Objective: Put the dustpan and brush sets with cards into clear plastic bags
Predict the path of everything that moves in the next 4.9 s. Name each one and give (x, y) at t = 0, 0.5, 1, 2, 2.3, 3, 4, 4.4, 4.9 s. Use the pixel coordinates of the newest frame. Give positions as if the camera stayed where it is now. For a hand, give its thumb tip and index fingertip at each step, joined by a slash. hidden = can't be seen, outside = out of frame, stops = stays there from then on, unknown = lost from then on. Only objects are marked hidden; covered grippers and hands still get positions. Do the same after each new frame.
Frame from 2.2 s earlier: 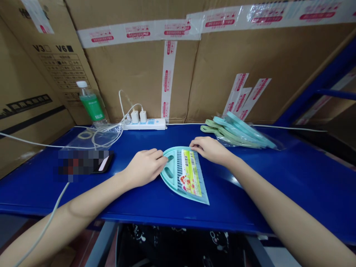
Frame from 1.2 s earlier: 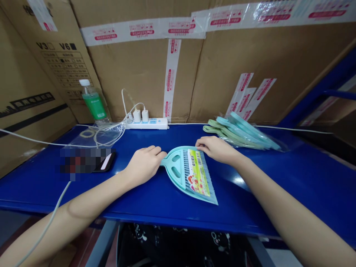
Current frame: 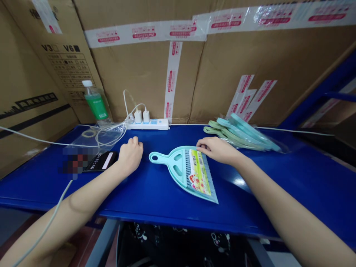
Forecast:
light blue dustpan and brush set: (186, 170) (186, 170) (186, 169) (193, 166) (198, 163) (199, 165) (205, 167) (205, 164) (203, 168)
yellow printed product card: (198, 171) (198, 172) (198, 172) (205, 167) (210, 165) (212, 168) (219, 171) (219, 169) (218, 172)
clear plastic bag: (92, 141) (94, 141) (103, 141) (127, 142) (140, 147) (159, 160) stops
left hand: (134, 149)/(137, 149) (124, 147)/(123, 149) (128, 149)/(129, 155) (143, 161)/(150, 161) (148, 170)/(156, 174) (160, 172)/(167, 174) (164, 162)/(165, 167) (167, 167)/(167, 171) (164, 163)/(163, 171)
right hand: (197, 149)/(196, 152) (197, 148)/(195, 151) (196, 146)/(191, 151) (202, 145)/(195, 147) (210, 148)/(198, 146) (209, 147)/(203, 151) (213, 148)/(207, 151) (209, 142)/(207, 149) (207, 145)/(205, 152)

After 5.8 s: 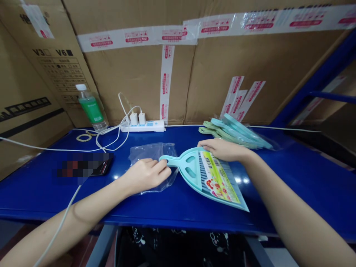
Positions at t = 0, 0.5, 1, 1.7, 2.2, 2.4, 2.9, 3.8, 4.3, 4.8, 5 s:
light blue dustpan and brush set: (204, 174) (199, 174) (186, 174) (184, 176) (179, 178) (179, 178) (174, 177) (166, 172) stops
yellow printed product card: (219, 177) (213, 177) (198, 179) (196, 181) (193, 184) (192, 184) (186, 183) (179, 180) (178, 176) stops
clear plastic bag: (154, 165) (158, 167) (161, 170) (155, 175) (159, 178) (159, 178) (157, 176) (155, 173) stops
left hand: (163, 166)/(162, 172) (169, 174)/(165, 177) (168, 170)/(168, 171) (135, 157)/(136, 157) (144, 155)/(139, 161) (145, 158)/(138, 163) (142, 155)/(137, 165) (131, 155)/(133, 161) (130, 155)/(131, 158) stops
right hand: (202, 148)/(202, 155) (200, 147)/(199, 154) (194, 149)/(191, 157) (193, 149)/(191, 154) (190, 152)/(185, 157) (189, 152)/(183, 158) (188, 153)/(185, 162) (181, 176)/(178, 160) (180, 178)/(178, 162) (179, 175)/(175, 159) (187, 150)/(181, 147)

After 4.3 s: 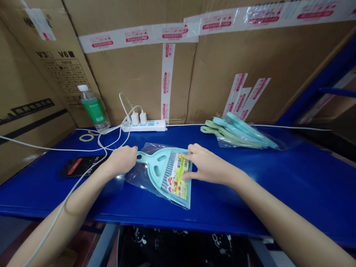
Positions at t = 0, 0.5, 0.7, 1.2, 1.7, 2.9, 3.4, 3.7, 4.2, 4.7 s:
left hand: (130, 155)/(132, 158) (130, 155)/(132, 157) (131, 154)/(132, 158) (134, 153)/(134, 159) (133, 153)/(133, 157) (132, 154)/(133, 156) (131, 153)/(133, 156) (132, 154)/(133, 157) (137, 152)/(141, 154) (137, 154)/(144, 156)
right hand: (180, 178)/(179, 162) (180, 175)/(176, 159) (188, 150)/(182, 146) (184, 153)/(183, 154) (184, 158)/(181, 155) (179, 177)/(177, 161) (174, 180)/(176, 163) (174, 180)/(178, 164) (185, 151)/(182, 150) (184, 145)/(182, 154)

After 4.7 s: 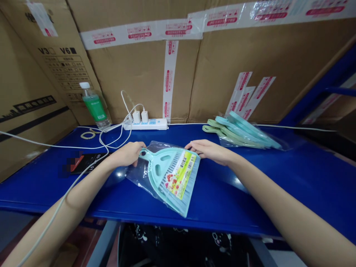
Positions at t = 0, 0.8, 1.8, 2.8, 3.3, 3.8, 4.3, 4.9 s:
light blue dustpan and brush set: (169, 174) (167, 161) (163, 165) (165, 166) (166, 163) (173, 156) (177, 153) (177, 153)
yellow printed product card: (180, 174) (176, 158) (172, 165) (173, 165) (175, 164) (179, 161) (180, 158) (180, 157)
clear plastic bag: (161, 174) (166, 164) (170, 172) (176, 174) (177, 173) (178, 166) (180, 162) (180, 161)
left hand: (138, 152)/(146, 154) (132, 153)/(139, 156) (129, 151)/(135, 154) (170, 185)/(171, 183) (166, 196)/(173, 202) (153, 176)/(162, 186) (150, 164)/(154, 172) (151, 163)/(168, 163)
right hand: (186, 144)/(184, 152) (190, 154)/(186, 138) (195, 161)/(184, 143) (190, 150)/(189, 155) (194, 151)/(193, 154) (211, 160)/(205, 162) (201, 158)/(211, 160) (201, 169)/(206, 160)

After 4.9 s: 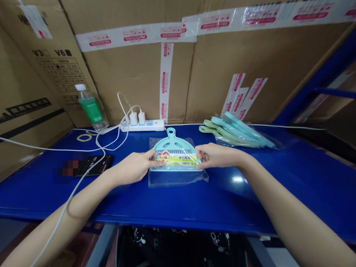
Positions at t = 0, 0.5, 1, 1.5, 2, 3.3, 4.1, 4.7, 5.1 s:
left hand: (148, 165)/(165, 164) (148, 170)/(166, 172) (147, 173)/(164, 176) (149, 178)/(162, 176) (155, 172)/(154, 178) (160, 165)/(157, 167) (160, 162)/(155, 167) (155, 162)/(158, 160) (152, 159)/(158, 157)
right hand: (197, 170)/(202, 160) (198, 171)/(201, 160) (200, 174)/(200, 161) (201, 175)/(200, 162) (196, 172)/(201, 163) (196, 174)/(200, 163) (191, 161)/(201, 166) (199, 166)/(199, 165) (201, 167)/(198, 162)

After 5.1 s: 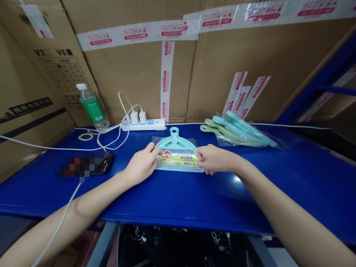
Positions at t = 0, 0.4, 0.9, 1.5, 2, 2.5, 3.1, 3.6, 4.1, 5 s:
left hand: (153, 158)/(159, 156) (159, 159)/(167, 161) (160, 160)/(174, 159) (162, 161)/(174, 160) (161, 161)/(172, 161) (154, 160)/(165, 161) (146, 159)/(154, 162) (145, 160)/(150, 163) (155, 158)/(151, 161) (167, 169)/(171, 161)
right hand: (202, 167)/(199, 161) (202, 166)/(199, 161) (201, 160)/(201, 161) (184, 164)/(178, 166) (190, 162)/(179, 167) (192, 160)/(181, 164) (203, 159)/(190, 165) (207, 156)/(196, 164) (201, 155)/(199, 165) (186, 160)/(177, 162)

